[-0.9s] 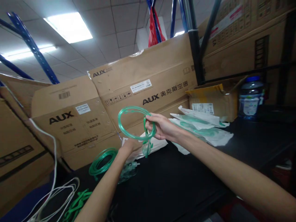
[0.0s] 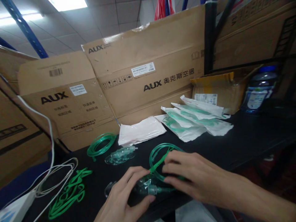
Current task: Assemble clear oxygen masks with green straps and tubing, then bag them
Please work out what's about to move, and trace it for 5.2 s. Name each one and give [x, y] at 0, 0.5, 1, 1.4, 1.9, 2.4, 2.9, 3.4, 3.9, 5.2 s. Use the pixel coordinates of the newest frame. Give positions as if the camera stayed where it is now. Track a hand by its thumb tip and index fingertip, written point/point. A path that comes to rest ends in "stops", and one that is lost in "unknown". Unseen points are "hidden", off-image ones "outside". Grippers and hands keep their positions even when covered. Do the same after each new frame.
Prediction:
coiled green tubing: [166, 162] [169, 164] [168, 165] [167, 165] [165, 166] [171, 170] [175, 166] [166, 140] [140, 124] [98, 146]
clear oxygen mask: [147, 187] [147, 195] [147, 193] [148, 194] [133, 192] [139, 173] stops
green elastic strap: [158, 163] [160, 166] [160, 166] [160, 166] [154, 170] [148, 180] stops
left hand: [150, 195]/[151, 174] [155, 205]/[157, 180] [154, 196]/[158, 192] [151, 196]/[156, 190] [142, 193]/[146, 178] [159, 152]/[156, 145] [163, 159]/[157, 156] [155, 140]/[153, 144] [144, 137]/[145, 136] [98, 142]/[94, 149]
right hand: [167, 178]/[164, 177] [163, 200]/[162, 198] [162, 194]/[161, 195] [161, 192]/[159, 196] [161, 196]/[160, 183] [178, 192]/[170, 190] [187, 180]/[175, 184] [186, 154]/[168, 154] [154, 137]/[145, 137] [151, 155]/[142, 154]

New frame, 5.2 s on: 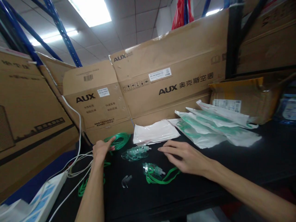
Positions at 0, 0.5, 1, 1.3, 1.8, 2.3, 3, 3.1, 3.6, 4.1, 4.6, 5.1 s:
clear oxygen mask: [153, 170] [152, 171] [154, 172] [157, 162] [158, 147] [160, 150] [162, 154] [162, 155] [164, 154] [165, 157] [169, 157] [171, 151]
green elastic strap: [162, 179] [162, 179] [163, 181] [172, 177] [163, 172] [157, 175] [162, 177] [162, 177] [161, 177] [161, 178] [162, 177] [159, 183]
left hand: [116, 138]/[112, 144] [127, 131]/[128, 132] [144, 169]/[148, 167] [149, 155]/[154, 155] [151, 146]/[151, 153] [162, 166]/[156, 165] [153, 158]/[156, 161] [149, 157]/[153, 158] [157, 158]/[160, 158] [160, 161]/[160, 166] [151, 164]/[149, 169] [137, 163]/[139, 168]
right hand: [167, 155]/[158, 153] [161, 175]/[157, 171] [161, 173]/[159, 172] [155, 160]/[150, 158] [158, 146]/[154, 143] [160, 151]/[153, 145] [162, 158]/[154, 150] [162, 158]/[155, 150] [162, 155]/[159, 148] [160, 155]/[156, 155] [162, 156]/[159, 156] [164, 146]/[161, 149]

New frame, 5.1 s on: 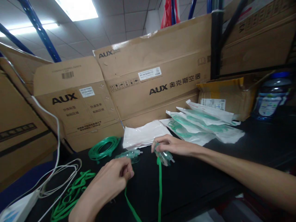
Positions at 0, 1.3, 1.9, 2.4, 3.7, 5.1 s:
clear oxygen mask: [163, 155] [156, 159] [154, 167] [154, 167] [153, 156] [148, 159]
green elastic strap: [150, 197] [152, 193] [154, 196] [155, 201] hidden [74, 200]
left hand: [126, 172]/[128, 177] [147, 162]/[148, 170] [149, 162]/[148, 172] [147, 165]/[143, 173] unknown
right hand: [156, 150]/[153, 153] [152, 168]/[150, 157] [152, 163]/[150, 164] [152, 161]/[152, 164] [155, 151]/[156, 155] [152, 171]/[145, 153]

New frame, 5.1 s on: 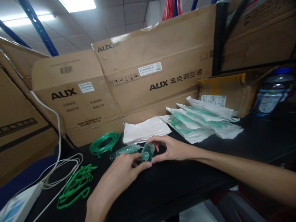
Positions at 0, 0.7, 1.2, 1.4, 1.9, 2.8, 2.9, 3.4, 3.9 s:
clear oxygen mask: [148, 153] [146, 160] [146, 148] [147, 147] [150, 152] [152, 154] [152, 151] [153, 152] [154, 154]
left hand: [151, 161]/[149, 162] [141, 154]/[147, 150] [137, 144]/[141, 141] [141, 146]/[142, 149] [144, 151]/[147, 152] [145, 153]/[145, 154] [144, 151]/[143, 152] [149, 153]/[151, 154] [149, 153]/[152, 155]
right hand: [152, 164]/[144, 147] [155, 169]/[142, 154] [149, 150]/[146, 150] [148, 148]/[147, 147] [149, 156]/[142, 150] [149, 154]/[146, 158] [149, 151]/[147, 156] [149, 149]/[146, 155] [152, 149]/[149, 156]

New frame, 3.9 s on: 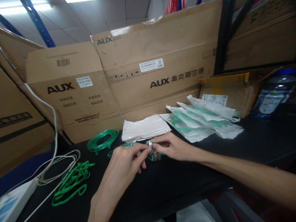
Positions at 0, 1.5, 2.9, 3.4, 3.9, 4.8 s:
metal nose clip: [150, 146] [151, 151] [121, 169] [113, 182] [114, 181] [116, 178]
left hand: [149, 151]/[152, 153] [153, 158]/[156, 147] [126, 174]/[124, 163] [118, 191]/[122, 170] [106, 188]/[111, 187] [113, 179]/[102, 193]
right hand: [152, 147]/[148, 155] [151, 143]/[158, 159] [149, 156]/[148, 151] stops

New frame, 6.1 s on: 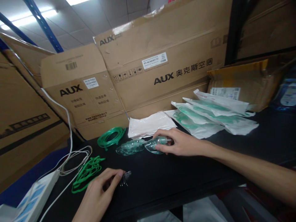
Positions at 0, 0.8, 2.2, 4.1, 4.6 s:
clear oxygen mask: [156, 145] [139, 136] [139, 142] [138, 146] hidden
left hand: [122, 173]/[124, 176] [126, 150]/[125, 144] [133, 147]/[134, 141] [132, 148]/[134, 142] [158, 135]/[163, 141]
right hand: [155, 149]/[153, 143] [140, 139]/[137, 132] unknown

